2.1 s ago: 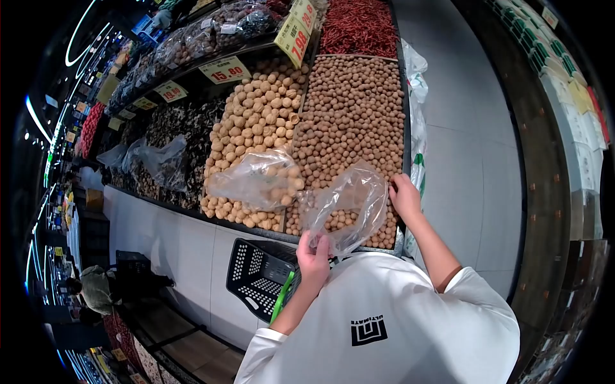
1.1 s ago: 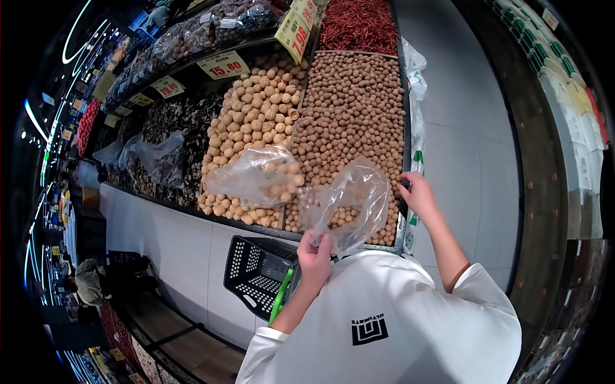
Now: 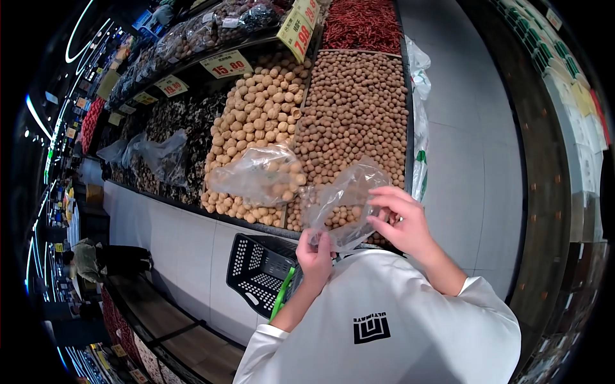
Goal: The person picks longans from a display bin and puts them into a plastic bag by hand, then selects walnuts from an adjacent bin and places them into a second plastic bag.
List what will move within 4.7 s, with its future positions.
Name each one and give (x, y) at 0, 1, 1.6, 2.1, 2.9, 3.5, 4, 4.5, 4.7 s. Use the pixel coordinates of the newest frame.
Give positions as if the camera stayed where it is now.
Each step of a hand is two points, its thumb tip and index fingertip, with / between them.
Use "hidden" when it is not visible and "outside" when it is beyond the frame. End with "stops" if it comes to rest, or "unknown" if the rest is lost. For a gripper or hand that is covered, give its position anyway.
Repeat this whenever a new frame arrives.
clear plastic bag of longans: (343, 205) (345, 206) (344, 209) (343, 209) (333, 204) (317, 210) (323, 200) stops
small brown longan: hidden hidden (401, 181) (408, 181) (387, 186) (343, 187) hidden hidden hidden
left hand: (325, 233)/(324, 235) (326, 237)/(324, 237) (324, 237)/(324, 239) (325, 239)/(323, 240) (321, 229)/(317, 232) (314, 240)/(308, 244) (311, 233)/(307, 234) (322, 231)/(309, 233) (321, 229)/(311, 233)
right hand: (373, 218)/(373, 206) (391, 203)/(392, 193) (397, 190)/(408, 176) (407, 186)/(411, 176) (385, 194)/(394, 185) (346, 192)/(346, 187) (389, 160)/(393, 150) (362, 159)/(364, 150) (386, 152)/(391, 144)

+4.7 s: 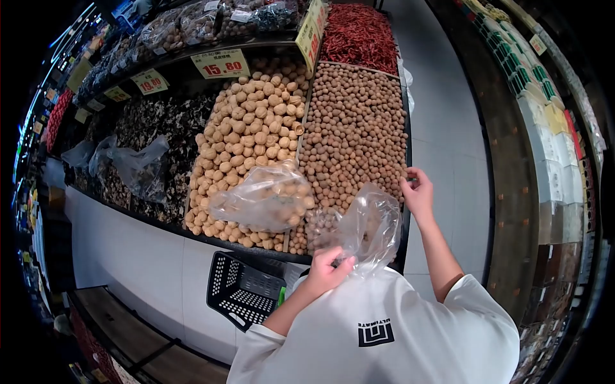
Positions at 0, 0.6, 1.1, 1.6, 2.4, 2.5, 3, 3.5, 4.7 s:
small brown longan: (404, 174) (423, 189) hidden hidden hidden hidden hidden hidden hidden
small brown longan: hidden hidden hidden (351, 175) (424, 196) (417, 187) hidden hidden hidden
left hand: (354, 260)/(343, 264) (342, 260)/(343, 265) (358, 268)/(342, 271) (355, 263)/(351, 266) (353, 258)/(351, 264) (356, 261)/(352, 266) (361, 254)/(356, 257) (361, 256)/(355, 260) (348, 263)/(347, 272)
right hand: (402, 179)/(405, 171) (424, 190)/(425, 185) (336, 191)/(327, 184) (355, 181)/(353, 169) (423, 200)/(425, 194) (417, 190)/(419, 186) (374, 167)/(372, 159) (376, 168)/(375, 161) (424, 216)/(428, 208)

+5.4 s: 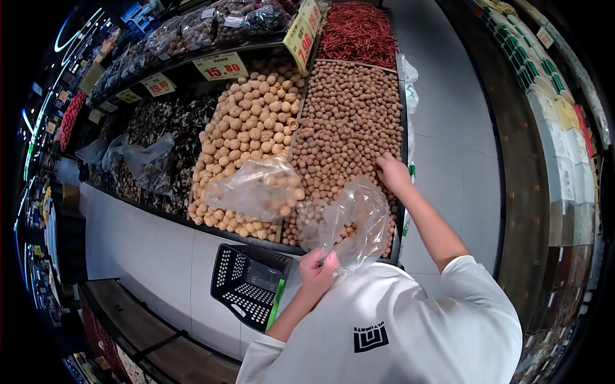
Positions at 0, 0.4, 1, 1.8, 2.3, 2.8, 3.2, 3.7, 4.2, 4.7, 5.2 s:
small brown longan: hidden hidden hidden hidden (426, 184) (404, 181) hidden hidden hidden hidden hidden
small brown longan: hidden hidden hidden hidden hidden hidden hidden (394, 173) (383, 228) hidden hidden
right hand: (381, 171)/(380, 165) (381, 172)/(380, 166) (386, 235)/(388, 223) (388, 192)/(383, 186) (421, 189)/(429, 180) (405, 187)/(407, 177) (389, 185)/(391, 178) (394, 179)/(397, 171) (383, 233)/(384, 221) (393, 179)/(395, 173) (367, 173)/(367, 163)

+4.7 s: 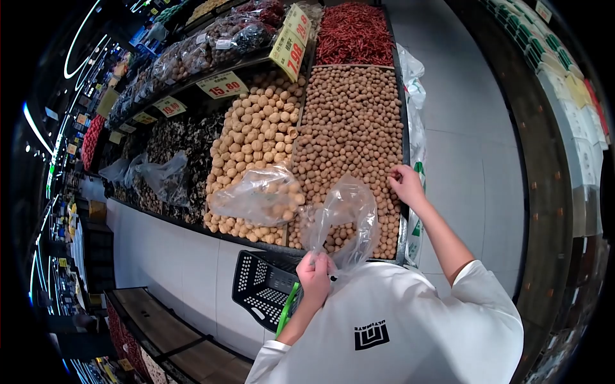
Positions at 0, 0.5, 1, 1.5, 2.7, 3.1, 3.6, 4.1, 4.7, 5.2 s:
clear plastic bag of longans: (340, 222) (339, 221) (339, 221) (339, 224) (330, 225) (326, 220) (327, 215) (324, 219) stops
small brown longan: hidden hidden (367, 170) (384, 184) hidden hidden hidden hidden hidden hidden
small brown longan: hidden hidden hidden hidden hidden (354, 160) (386, 161) (387, 172) hidden hidden
right hand: (390, 177)/(392, 172) (365, 174)/(364, 163) (368, 174)/(368, 169) (383, 185)/(382, 185) (351, 164)/(355, 156) (354, 164)/(358, 157) (386, 166)/(394, 157) (387, 174)/(389, 170) (346, 167)/(350, 162) (391, 163)/(396, 159)

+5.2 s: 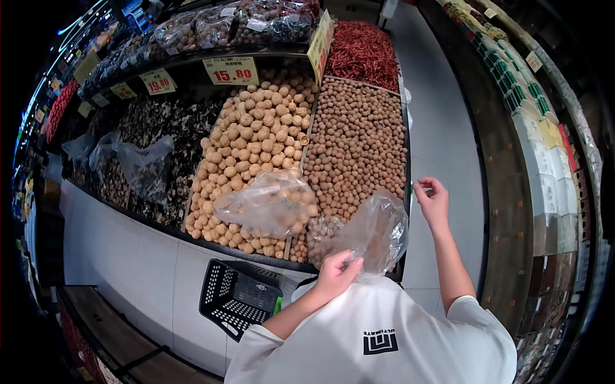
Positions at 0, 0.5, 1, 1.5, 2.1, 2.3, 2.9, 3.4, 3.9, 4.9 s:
clear plastic bag of longans: (363, 232) (366, 236) (362, 236) (359, 233) (364, 237) (364, 241) (357, 242) (354, 235) (362, 235) (351, 247)
small brown longan: (416, 183) (415, 228) hidden hidden hidden hidden hidden hidden hidden hidden
small brown longan: hidden hidden hidden (352, 163) (420, 226) (415, 229) hidden hidden hidden hidden
left hand: (361, 259)/(358, 267) (364, 263)/(362, 269) (366, 265)/(361, 271) (364, 261)/(358, 267) (369, 263)/(364, 271) (364, 268)/(360, 274) (364, 272)/(360, 278) (361, 263)/(356, 269) (357, 264)/(357, 269) (358, 277)/(354, 279)
right hand: (416, 185)/(419, 182) (411, 233)/(414, 225) (357, 174)/(360, 164) (353, 171)/(354, 161) (418, 233)/(422, 221) (414, 234)/(415, 229) (344, 176)/(346, 167) (328, 169)/(330, 164) (428, 188)/(436, 183) (336, 202)/(322, 196)

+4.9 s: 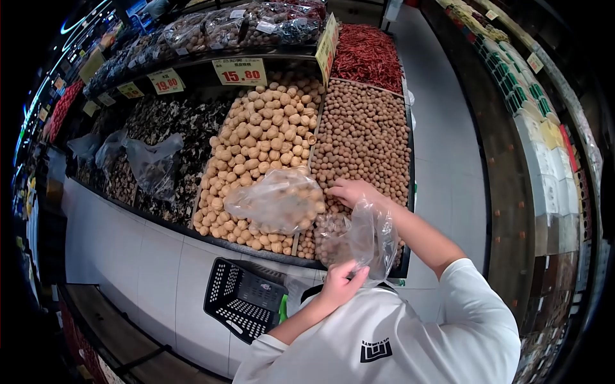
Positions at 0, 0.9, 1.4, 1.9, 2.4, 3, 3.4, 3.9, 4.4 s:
clear plastic bag of longans: (359, 240) (371, 232) (381, 234) (377, 234) (377, 234) (381, 236) (380, 234) (373, 237) (375, 228)
small brown longan: hidden (392, 180) (419, 224) hidden hidden hidden hidden hidden hidden
small brown longan: hidden hidden hidden hidden hidden (443, 201) (420, 197) hidden hidden
left hand: (367, 269)/(363, 272) (370, 262)/(369, 268) (360, 260)/(365, 265) (382, 264)/(381, 266) (370, 262)/(372, 269) (364, 264)/(368, 270) (367, 262)/(368, 268) (377, 263)/(371, 268) (367, 254)/(364, 262)
right hand: (343, 199)/(330, 192) (391, 185)/(393, 178) (418, 230)/(420, 220) (372, 192)/(373, 184) (360, 196)/(359, 189) (441, 207)/(449, 197) (420, 199)/(420, 195) (359, 191)/(354, 184) (395, 188)/(398, 180)

